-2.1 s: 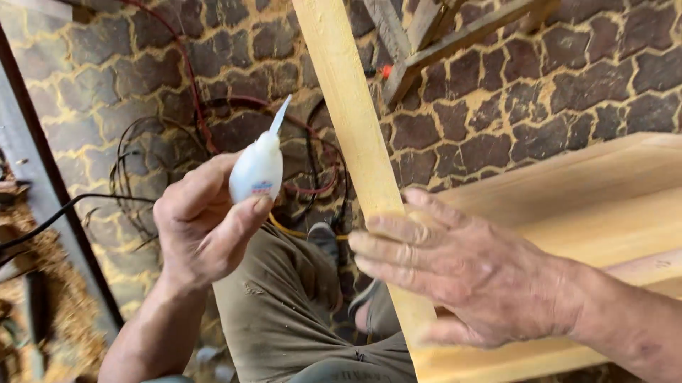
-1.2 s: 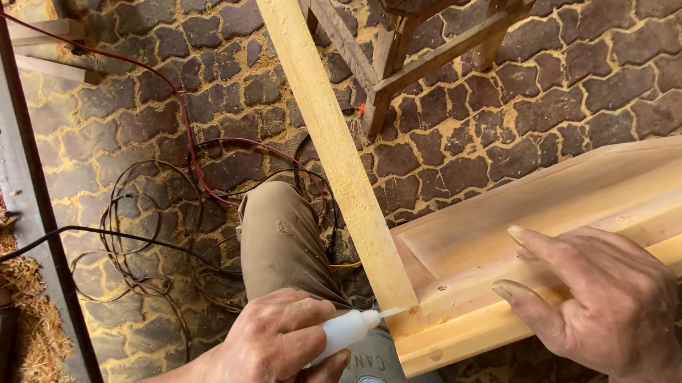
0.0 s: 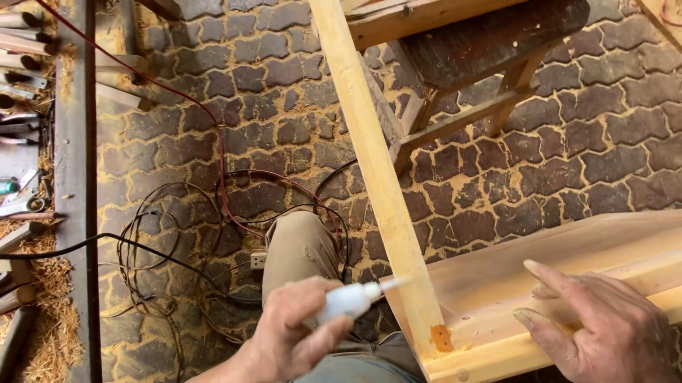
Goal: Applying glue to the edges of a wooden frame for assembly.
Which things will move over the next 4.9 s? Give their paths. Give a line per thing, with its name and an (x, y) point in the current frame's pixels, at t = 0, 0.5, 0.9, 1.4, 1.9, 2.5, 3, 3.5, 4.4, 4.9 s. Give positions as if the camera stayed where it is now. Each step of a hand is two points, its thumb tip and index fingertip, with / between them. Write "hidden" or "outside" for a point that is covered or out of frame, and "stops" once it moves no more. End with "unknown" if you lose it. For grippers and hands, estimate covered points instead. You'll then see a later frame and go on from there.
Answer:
small white glue bottle: (347, 301) (320, 296) (365, 363) (356, 344) (364, 348) (371, 330) (377, 337) (368, 322) (372, 314) (373, 311)
left hand: (350, 325)/(348, 315) (319, 311)/(326, 292) outside/(336, 373) (359, 369)/(342, 364) (364, 362)/(347, 361) (373, 353)/(347, 353) (379, 352)/(356, 351) (371, 344)/(345, 344) (375, 336)/(349, 337) (374, 331)/(353, 328)
right hand: (525, 315)/(538, 264) (438, 322)/(411, 262) (557, 294)/(577, 259) stops

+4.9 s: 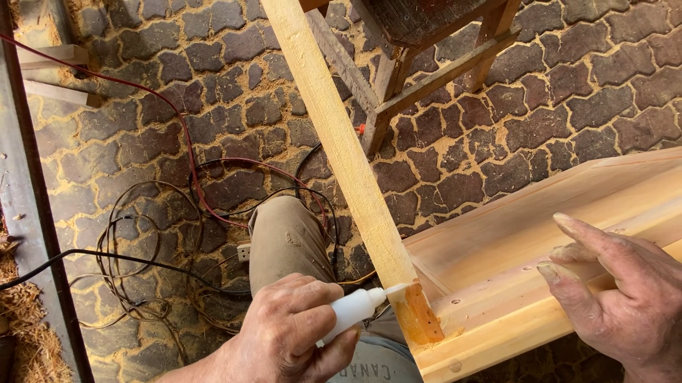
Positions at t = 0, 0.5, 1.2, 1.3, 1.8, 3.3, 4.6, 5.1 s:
small white glue bottle: (352, 309) (346, 296) (338, 287) (337, 290) (318, 293) (299, 311) (310, 279) (328, 279)
left hand: (355, 330)/(332, 330) (349, 320)/(321, 321) (340, 310)/(310, 316) (339, 314)/(308, 320) (323, 314)/(298, 317) (303, 333)/(272, 335) (317, 303)/(295, 305) (334, 301)/(305, 305)
right hand: (543, 262)/(566, 217) (543, 263)/(566, 218) (546, 262)/(566, 218) (548, 262)/(568, 218) (548, 261)/(567, 217) (376, 218)/(395, 195) (413, 169)/(421, 161) (403, 180)/(415, 169)

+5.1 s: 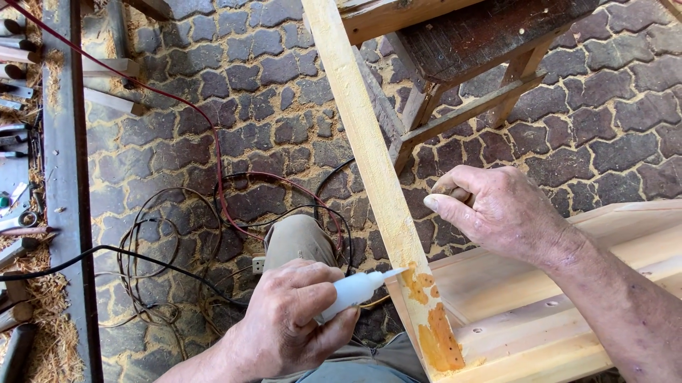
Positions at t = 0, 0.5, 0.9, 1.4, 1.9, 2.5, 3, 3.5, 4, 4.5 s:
small white glue bottle: (351, 292) (354, 283) (351, 265) (354, 277) (365, 294) (386, 360) (336, 313) (334, 278) (333, 285) (349, 273)
left hand: (354, 314)/(326, 314) (358, 309)/(331, 309) (355, 289)/(330, 290) (357, 295)/(329, 297) (364, 312)/(341, 314) (381, 381)/(359, 379) (341, 336)/(318, 333) (338, 299)/(313, 298) (338, 310)/(311, 311) (353, 299)/(326, 302)

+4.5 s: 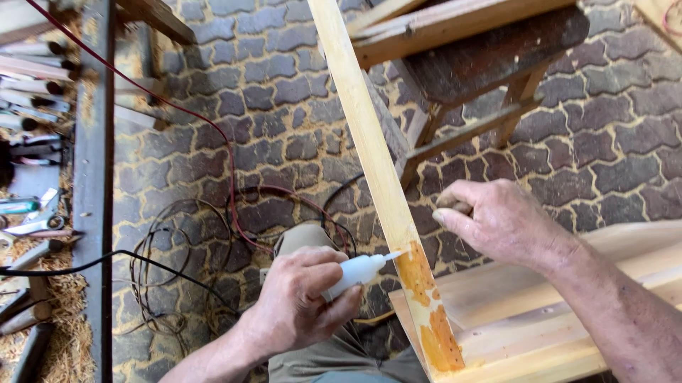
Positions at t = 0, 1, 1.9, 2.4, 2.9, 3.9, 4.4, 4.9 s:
small white glue bottle: (355, 271) (315, 123) outside hidden hidden (678, 289) (666, 268) (668, 267)
white cup of sawdust: hidden hidden hidden outside outside (320, 58) (380, 199) (378, 215)
left hand: (358, 295)/(333, 297) (306, 146)/(309, 119) unknown

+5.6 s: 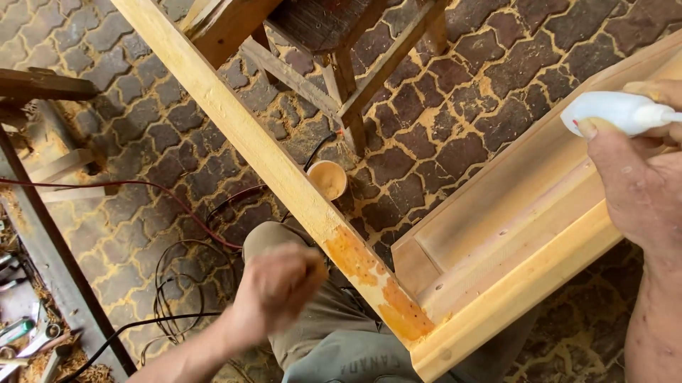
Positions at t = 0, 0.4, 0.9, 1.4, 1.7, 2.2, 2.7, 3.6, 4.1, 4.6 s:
small white glue bottle: (613, 113) (603, 113) (616, 116) (615, 121) (617, 116) (616, 106) (618, 113) (596, 115) (629, 123) (655, 130)
left hand: (317, 263)/(312, 278) outside/(384, 367) outside/(369, 367) outside/(372, 376) outside/(354, 360) (377, 377)/(365, 330) (357, 348)/(341, 290) (319, 271)/(293, 189) (304, 276)/(277, 219) (270, 241)/(259, 189)
right hand: (594, 131)/(623, 102) (581, 128)/(607, 106) (592, 129)/(624, 107) (591, 129)/(605, 107) (596, 129)/(603, 110) (598, 133)/(594, 122) (592, 125)/(593, 116) (581, 133)/(573, 125) unknown

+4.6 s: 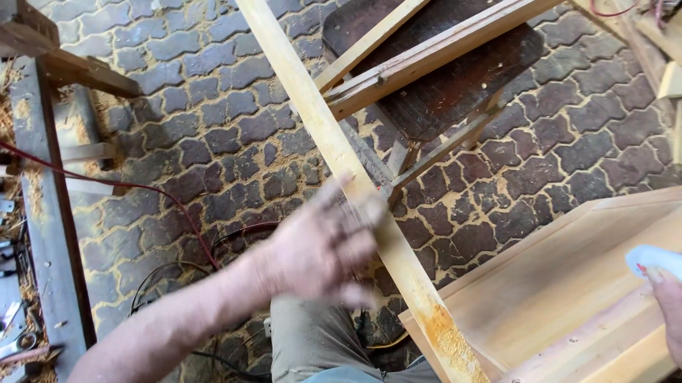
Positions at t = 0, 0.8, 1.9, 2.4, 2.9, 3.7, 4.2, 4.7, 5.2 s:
small white glue bottle: (655, 262) (428, 327) (355, 317) (358, 317) (370, 319) (373, 312) (379, 331) (377, 338) (356, 292)
left hand: (376, 306)/(357, 249) (422, 365)/(396, 340) (359, 337)/(335, 339) (361, 338)/(336, 341) (378, 339)/(361, 338) (378, 330)/(355, 335) (384, 350)/(353, 361) (381, 355)/(349, 365) (363, 309)/(337, 318)
right hand: (653, 276)/(645, 270) (433, 353)/(429, 314) (488, 225)/(496, 202) (490, 229)/(496, 207) (490, 235)/(496, 212) (490, 240)/(490, 215) stops

